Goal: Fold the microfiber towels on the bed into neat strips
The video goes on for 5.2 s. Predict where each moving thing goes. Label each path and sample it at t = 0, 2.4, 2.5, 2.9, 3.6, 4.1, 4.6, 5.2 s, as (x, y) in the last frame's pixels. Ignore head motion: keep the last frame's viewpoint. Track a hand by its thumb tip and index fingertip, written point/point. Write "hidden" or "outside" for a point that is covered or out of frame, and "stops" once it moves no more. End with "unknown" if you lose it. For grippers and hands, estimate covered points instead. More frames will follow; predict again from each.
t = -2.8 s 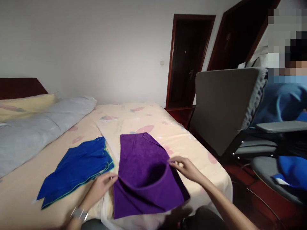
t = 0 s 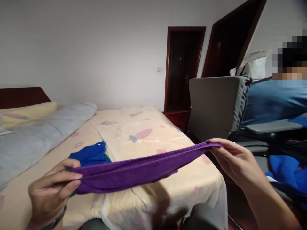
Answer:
purple microfiber towel: (143, 171) (146, 161) (147, 160) (146, 168) stops
right hand: (214, 146)/(210, 140) (172, 173)/(176, 179) (173, 176)/(176, 181) (181, 180)/(184, 185) (163, 146)/(164, 148) (166, 153)/(171, 156) (179, 180)/(180, 181) (181, 180)/(182, 181)

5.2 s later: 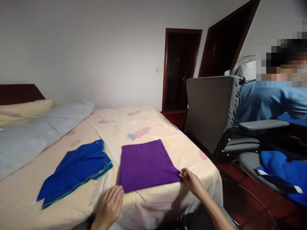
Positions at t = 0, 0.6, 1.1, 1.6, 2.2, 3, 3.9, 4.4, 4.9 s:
purple microfiber towel: (146, 165) (146, 165) (146, 167) (146, 157) (138, 118) (144, 162) stops
left hand: (122, 195)/(127, 192) (120, 193)/(126, 188) (116, 201)/(124, 198) (105, 151)/(108, 145) (110, 117)/(111, 115) (116, 191)/(121, 190) (118, 175)/(118, 174) (120, 180)/(123, 177) (145, 186)/(149, 175)
right hand: (179, 174)/(180, 176) (182, 177)/(177, 176) (183, 180)/(177, 179) (184, 140)/(181, 137) (165, 114)/(164, 113) (179, 176)/(177, 176) (174, 163)/(172, 164) (172, 168)/(173, 169) (152, 184)/(147, 175)

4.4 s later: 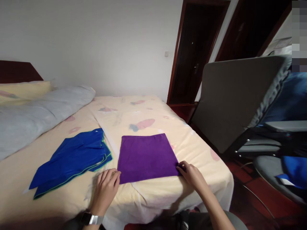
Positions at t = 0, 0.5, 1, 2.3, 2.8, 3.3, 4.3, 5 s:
left hand: (119, 176)/(122, 173) (146, 185)/(153, 174) (125, 185)/(132, 173) (123, 164)/(121, 161) (124, 166)/(118, 162) unknown
right hand: (179, 167)/(179, 167) (156, 185)/(150, 173) (178, 177)/(172, 166) (174, 158)/(175, 155) (175, 158)/(174, 159) (180, 157)/(177, 159) (173, 170)/(166, 160) (177, 162)/(170, 156)

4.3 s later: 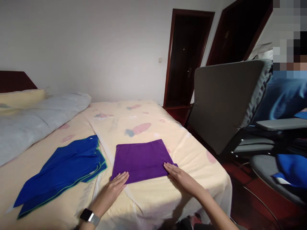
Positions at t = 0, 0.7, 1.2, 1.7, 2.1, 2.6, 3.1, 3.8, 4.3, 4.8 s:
left hand: (124, 186)/(131, 174) (117, 179)/(121, 172) (116, 166)/(114, 164) (113, 173)/(113, 173) (134, 184)/(141, 174) (123, 185)/(129, 173) (117, 184)/(127, 172) (117, 163)/(114, 157) (118, 172)/(121, 166) (123, 178)/(130, 166)
right hand: (170, 176)/(162, 166) (173, 167)/(166, 161) (169, 155)/(168, 157) (173, 164)/(173, 165) (152, 173)/(147, 165) (164, 175)/(159, 164) (172, 174)/(164, 162) (167, 154)/(167, 150) (169, 160)/(166, 156) (163, 170)/(155, 161)

